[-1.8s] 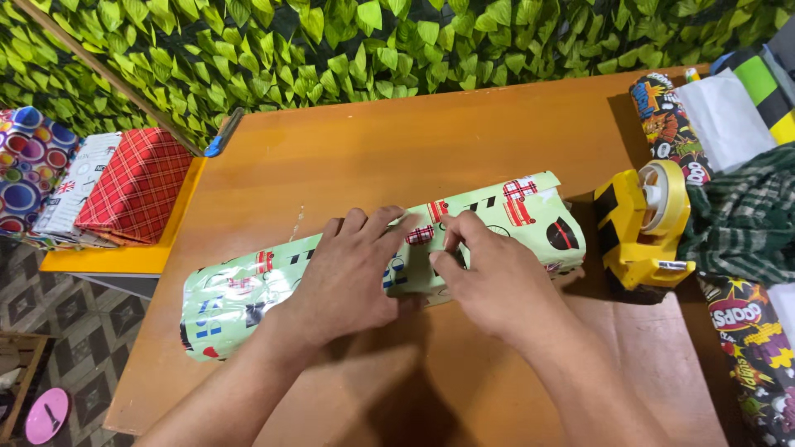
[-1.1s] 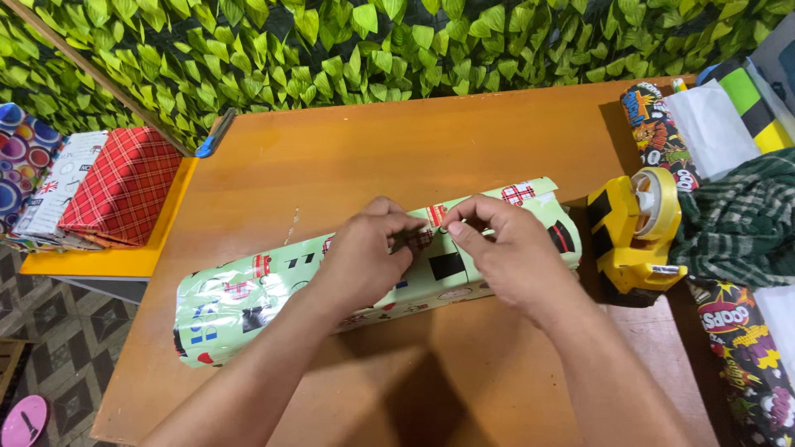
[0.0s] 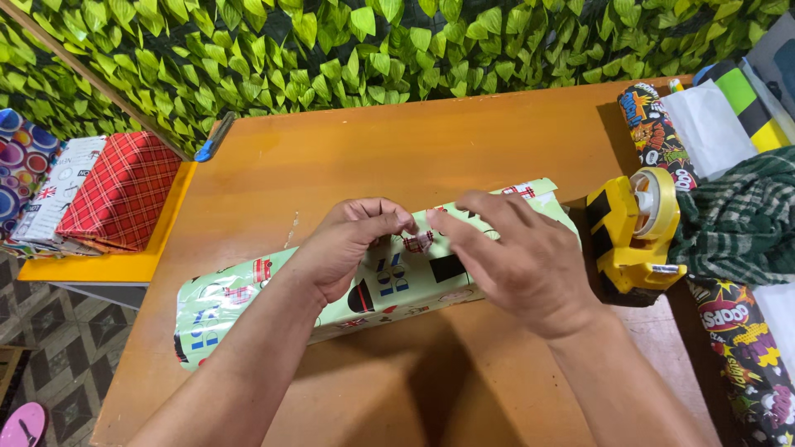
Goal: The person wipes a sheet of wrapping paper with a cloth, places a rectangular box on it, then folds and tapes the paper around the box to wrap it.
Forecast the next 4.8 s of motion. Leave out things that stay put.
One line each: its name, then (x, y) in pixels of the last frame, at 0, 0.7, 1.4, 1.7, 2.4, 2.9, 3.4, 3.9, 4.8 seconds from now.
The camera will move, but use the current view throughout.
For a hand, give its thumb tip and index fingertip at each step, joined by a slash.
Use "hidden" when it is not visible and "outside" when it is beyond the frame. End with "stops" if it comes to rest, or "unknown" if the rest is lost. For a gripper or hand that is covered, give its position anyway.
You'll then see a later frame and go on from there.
box wrapped in green London-print paper: (379, 273) (374, 271) (376, 268) (374, 270) (373, 271) (376, 269) (375, 270) (373, 270) (408, 260)
left hand: (401, 216)/(405, 225) (414, 255)/(424, 235) (417, 253)/(409, 219) (418, 252)/(411, 213) (412, 253)/(429, 208) (418, 258)/(426, 212) (419, 258)/(433, 209) (416, 250)/(431, 209) (384, 243)/(375, 204)
right hand: (460, 244)/(431, 216) (469, 204)/(472, 197) (437, 196)/(450, 190) (440, 223)/(447, 218) (449, 247)/(449, 239) (445, 247)/(439, 207) (439, 266)/(449, 232) (442, 286)/(451, 242) (406, 241)/(419, 192)

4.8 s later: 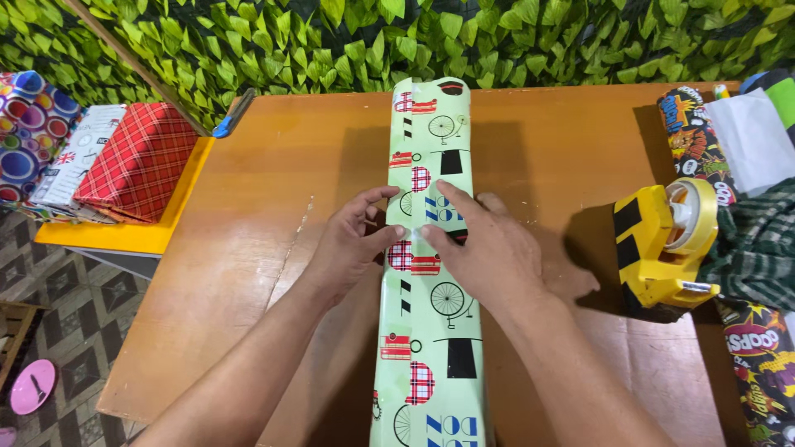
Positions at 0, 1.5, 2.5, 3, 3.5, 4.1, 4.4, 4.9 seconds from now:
box wrapped in green London-print paper: (429, 255) (428, 242) (428, 242) (428, 242) (428, 242) (428, 242) (425, 267) (421, 278)
piece of clear tape: hidden hidden (662, 279) (664, 296) (646, 284) (517, 289) (481, 285) (453, 279)
left hand: (404, 234)/(398, 194) (651, 285)/(635, 261) (652, 287)/(644, 270) (647, 247)/(657, 235) (651, 277)/(638, 276) (506, 276)/(502, 226) (478, 321)/(482, 259) (442, 281)/(444, 274)
right hand: (428, 235)/(445, 185) (675, 237)/(663, 264) (674, 284)/(662, 309) (680, 304)/(663, 312) (652, 303)/(636, 297) (544, 296)/(524, 297) (512, 287)/(492, 293) (493, 284)/(473, 288)

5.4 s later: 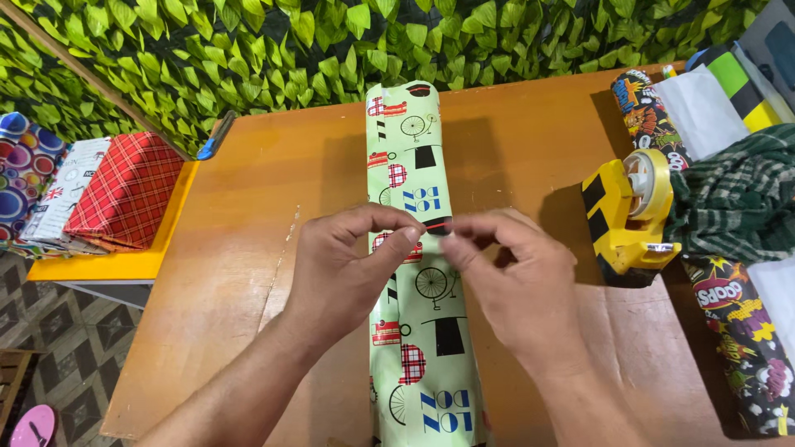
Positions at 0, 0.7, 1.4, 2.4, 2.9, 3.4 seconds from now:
box wrapped in green London-print paper: (416, 255) (413, 252) (411, 240) (412, 242) (415, 242) (410, 248)
piece of clear tape: (431, 232) (394, 214) (381, 206) (384, 214) (392, 210) (392, 208)
left hand: (412, 232)/(416, 227) (366, 231)/(368, 203) (377, 243)/(376, 204) (373, 215)/(377, 211) (376, 215)/(376, 209) (377, 211)/(377, 204)
right hand: (449, 249)/(455, 226) (413, 205)/(418, 209) (386, 208)/(403, 214) (387, 221)/(436, 197) (409, 209)/(448, 195) (408, 199)/(451, 199)

